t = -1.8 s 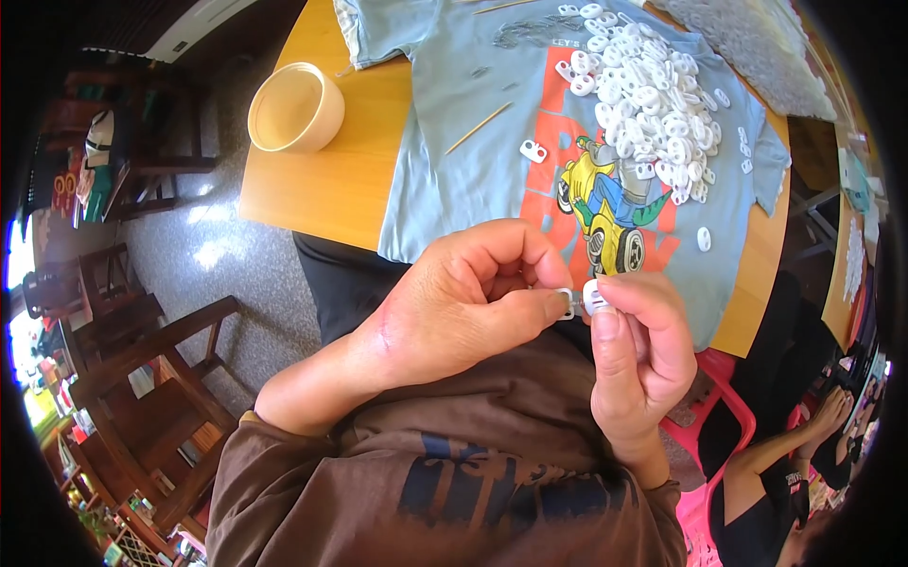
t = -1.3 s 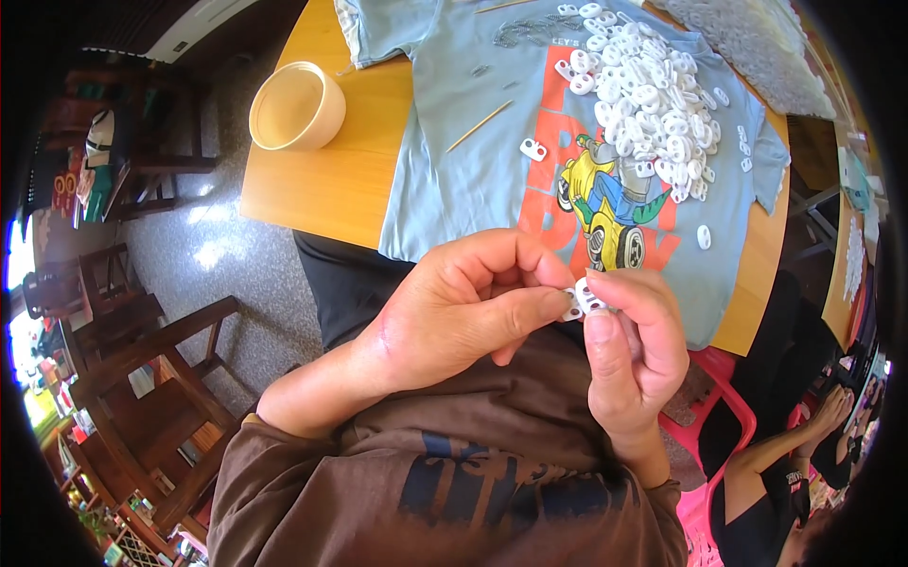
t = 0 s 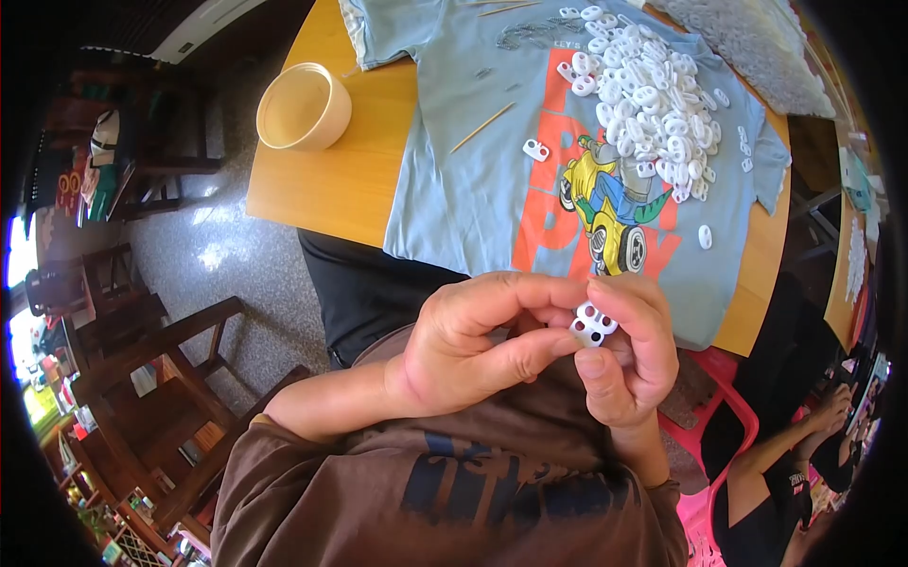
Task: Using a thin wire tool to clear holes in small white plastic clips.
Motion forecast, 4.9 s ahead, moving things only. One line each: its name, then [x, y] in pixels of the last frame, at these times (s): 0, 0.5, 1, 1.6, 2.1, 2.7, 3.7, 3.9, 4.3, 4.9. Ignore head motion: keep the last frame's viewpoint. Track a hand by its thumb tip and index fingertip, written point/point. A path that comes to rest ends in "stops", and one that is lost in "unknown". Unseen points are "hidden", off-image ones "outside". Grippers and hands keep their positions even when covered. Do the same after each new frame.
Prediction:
white oval cord lock shell: [597, 318] [595, 319] [595, 334] [593, 340] [585, 343] [583, 331] [212, 158] hidden hidden hidden
white two-hole cord lock insert: [586, 332] [588, 333] [589, 344] [589, 350] [581, 352] [579, 340] hidden hidden hidden hidden
white two-hole cord lock insert: [536, 149] [536, 149] [536, 149] [536, 149] [536, 149] [536, 149] [536, 149] [536, 149] [536, 149] [548, 193]
left hand: [559, 349]/[580, 294] [563, 353]/[574, 300] [565, 359]/[574, 318] [568, 372]/[566, 325] [564, 374]/[558, 333] [558, 355]/[556, 318] [211, 167]/[210, 163] [216, 156]/[211, 148] [421, 184]/[419, 157] [518, 202]/[537, 179]
right hand: [575, 349]/[596, 284] [578, 354]/[591, 286] [582, 362]/[581, 304] [597, 374]/[581, 302] [596, 376]/[570, 315] [592, 365]/[572, 304] [586, 254]/[573, 232] [603, 265]/[595, 246] stops

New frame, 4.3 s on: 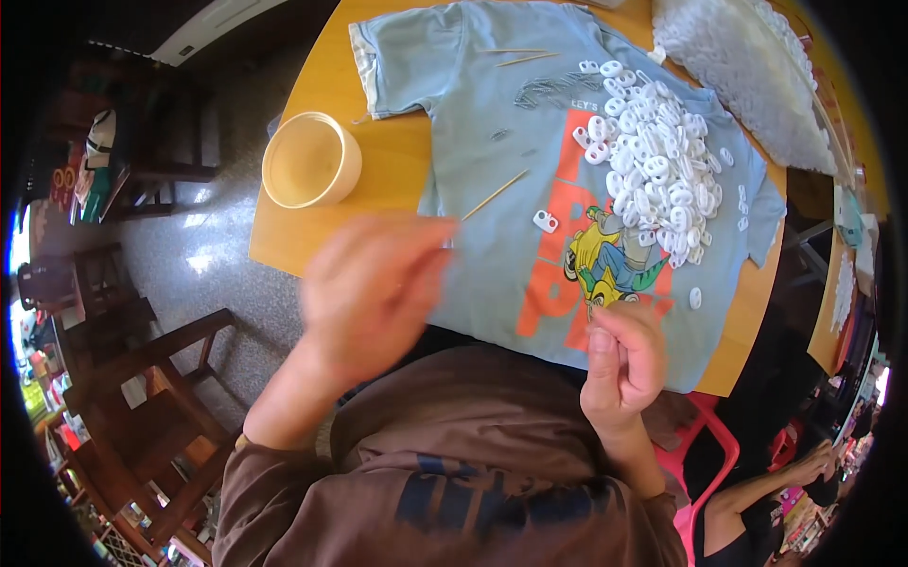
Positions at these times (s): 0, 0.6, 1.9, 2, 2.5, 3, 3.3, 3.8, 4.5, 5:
white two-hole cord lock insert: [545, 221] [554, 271] hidden hidden hidden hidden [516, 245] [532, 334] [528, 337] [523, 353]
small metal spring: hidden hidden hidden hidden hidden [566, 182] [572, 283] [556, 352] [545, 346] [541, 355]
left hand: [430, 255]/[431, 232] [524, 274]/[545, 256] [482, 217]/[480, 211] [486, 209]/[485, 200] [498, 196]/[487, 188] [502, 199]/[488, 191] [498, 253]/[519, 227] [512, 333]/[529, 304] [513, 344]/[519, 330] [512, 367]/[518, 343]
right hand: [597, 327]/[601, 310] [594, 331]/[595, 315] [547, 183]/[547, 167] [548, 181]/[549, 168] [554, 184]/[557, 173] [596, 193]/[605, 191] [581, 292]/[587, 289] [558, 362]/[566, 347] [553, 358]/[556, 345] [551, 365]/[555, 355]

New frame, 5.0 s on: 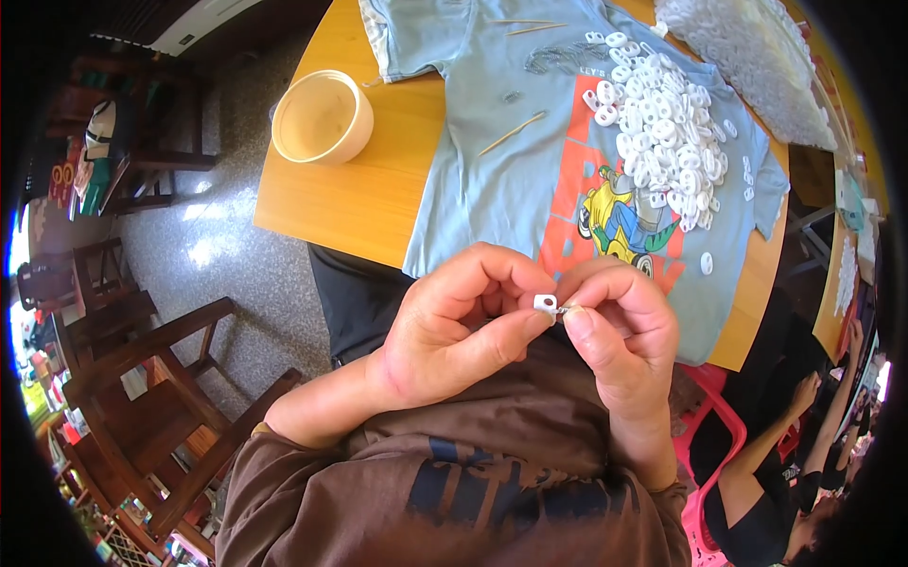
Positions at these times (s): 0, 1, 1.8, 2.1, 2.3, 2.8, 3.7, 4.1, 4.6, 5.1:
white two-hole cord lock insert: [545, 305] [542, 308] [545, 314] [554, 316] [550, 311] [550, 310] [539, 312] [543, 305] [552, 311] [563, 330]
small metal spring: [562, 309] [557, 315] [558, 314] [567, 316] [565, 313] [566, 314] [556, 317] [558, 310] [569, 314] [582, 332]
white oval cord lock shell: [707, 262] [707, 262] [707, 262] [707, 262] [707, 262] [707, 262] [707, 262] [707, 262] [712, 255] [631, 329]
left hand: [532, 322]/[539, 295] [521, 318]/[535, 292] [517, 322]/[535, 298] [527, 321]/[545, 302] [529, 322]/[538, 300] [530, 320]/[538, 298] [525, 323]/[529, 304] [531, 316]/[534, 293] [538, 324]/[544, 299] [546, 344]/[567, 312]
right hand: [573, 320]/[576, 309] [564, 325]/[571, 312] [563, 321]/[575, 312] [566, 323]/[579, 311] [567, 322]/[579, 308] [564, 323]/[574, 308] [560, 335]/[567, 315] [709, 268]/[721, 256] [712, 263]/[719, 252] [646, 318]/[622, 307]

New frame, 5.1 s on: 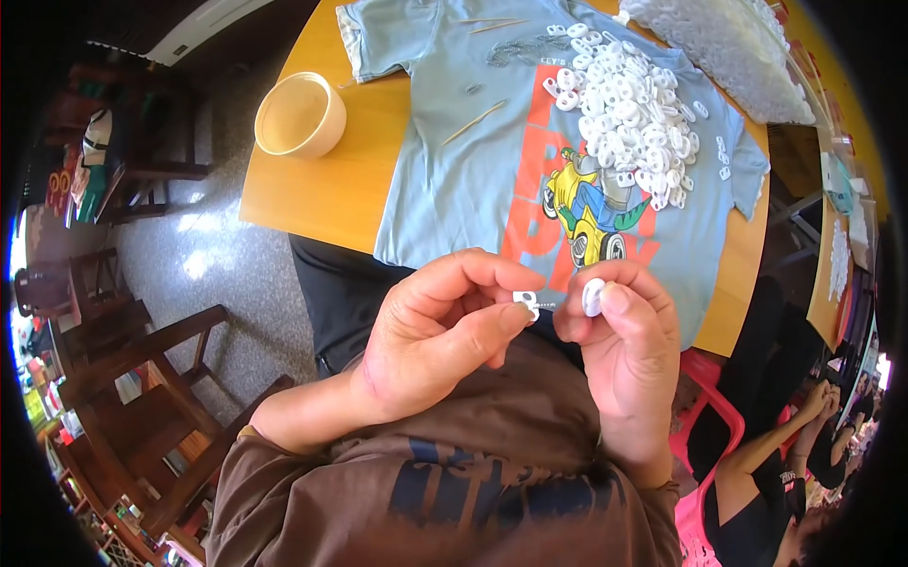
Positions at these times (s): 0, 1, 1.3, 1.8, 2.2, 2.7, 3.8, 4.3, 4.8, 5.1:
white two-hole cord lock insert: [526, 303] [537, 311] [540, 312] [539, 310] [542, 306] [548, 328] [550, 338] [557, 348] [565, 355] [565, 355]
white oval cord lock shell: [594, 296] [573, 309] [560, 311] [555, 310] [559, 306] [562, 319] [558, 329] [564, 338] [570, 347] [568, 349]
left hand: [511, 318]/[529, 284] [526, 326]/[542, 297] [530, 327]/[546, 297] [528, 332]/[535, 294] [528, 333]/[539, 284] [521, 342]/[540, 296] [531, 353]/[540, 311] [533, 365]/[554, 305] [541, 374]/[558, 326] [550, 375]/[555, 336]
right hand: [612, 288]/[587, 279] [586, 315]/[591, 290] [573, 322]/[576, 302] [570, 315]/[570, 289] [558, 335]/[572, 281] [552, 351]/[566, 290] [549, 354]/[559, 303] [552, 362]/[565, 313] [566, 369]/[571, 320] [579, 382]/[568, 328]

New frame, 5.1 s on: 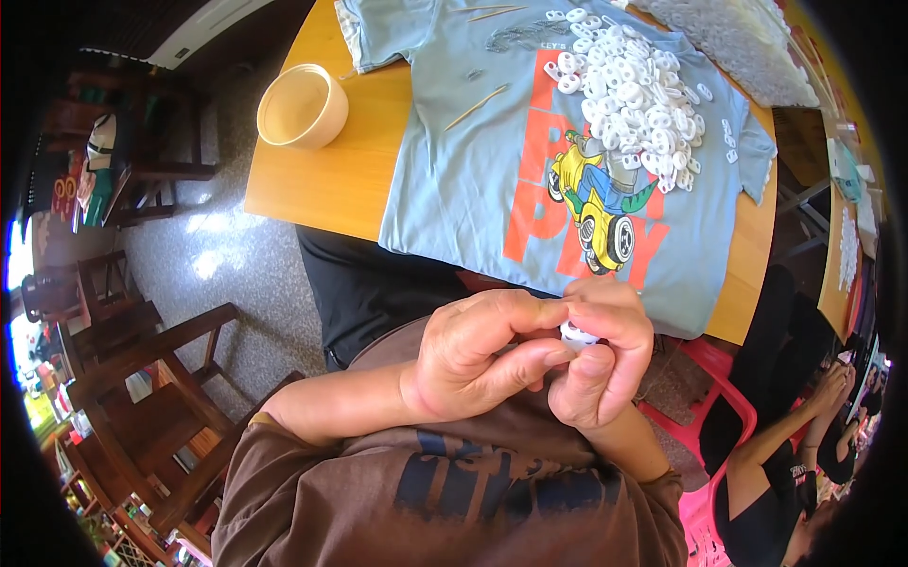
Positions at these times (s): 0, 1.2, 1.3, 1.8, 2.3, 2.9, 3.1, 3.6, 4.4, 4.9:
white oval cord lock shell: [579, 333] [473, 298] [325, 268] hidden hidden hidden hidden hidden hidden hidden
white two-hole cord lock insert: hidden hidden hidden hidden hidden hidden hidden [614, 236] [526, 174] [521, 169]
thin wire tool: hidden [551, 308] [594, 291] [605, 267] [615, 246] [627, 246] hidden hidden hidden hidden
left hand: [561, 361]/[566, 321] [447, 310]/[444, 292] [315, 282]/[298, 264] [210, 191]/[208, 179] [508, 195]/[519, 171] [608, 178]/[613, 166] [623, 201]/[634, 194] [594, 234]/[606, 219] [511, 182]/[513, 173] [505, 186]/[506, 175]
right hand: [590, 368]/[579, 312] [580, 318]/[596, 280] [625, 282]/[626, 258] [630, 256]/[631, 234] [621, 257]/[628, 243] [630, 261]/[635, 246] [646, 256]/[647, 230] [613, 247]/[616, 240] [531, 97]/[522, 86] [525, 88]/[525, 82]

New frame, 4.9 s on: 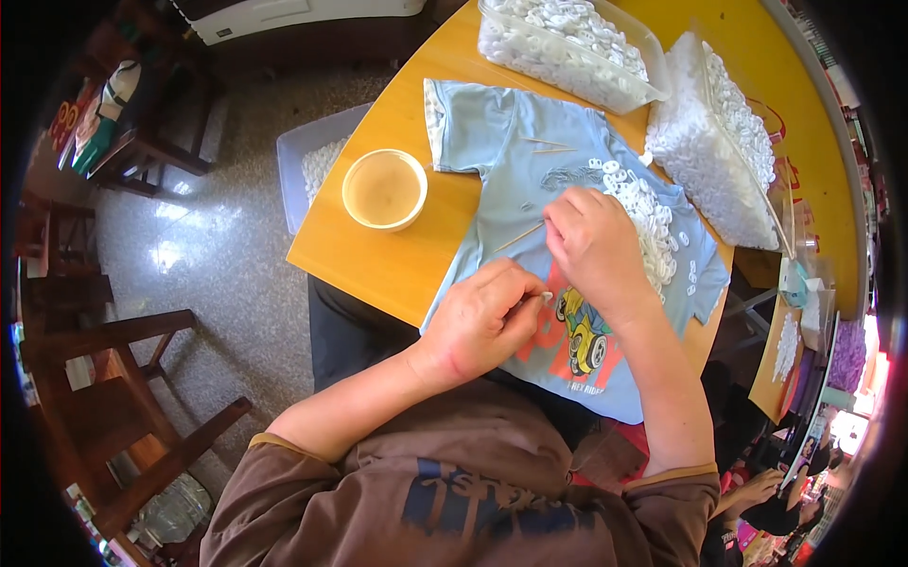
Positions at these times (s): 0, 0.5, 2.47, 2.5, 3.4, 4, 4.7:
white two-hole cord lock insert: [546, 295] [548, 293] [564, 364] [563, 365] [560, 373] [559, 358] [561, 367]
left hand: [531, 304]/[536, 298] [534, 299]/[536, 290] [548, 368]/[554, 358] [547, 368]/[553, 358] [540, 377]/[552, 370] [549, 362]/[549, 355] [544, 365]/[556, 353]
right hand: [559, 224]/[561, 221] [559, 219]/[562, 214] [579, 381]/[596, 352] [579, 381]/[595, 353] [571, 379]/[585, 370] [569, 380]/[583, 355] [570, 375]/[580, 362]

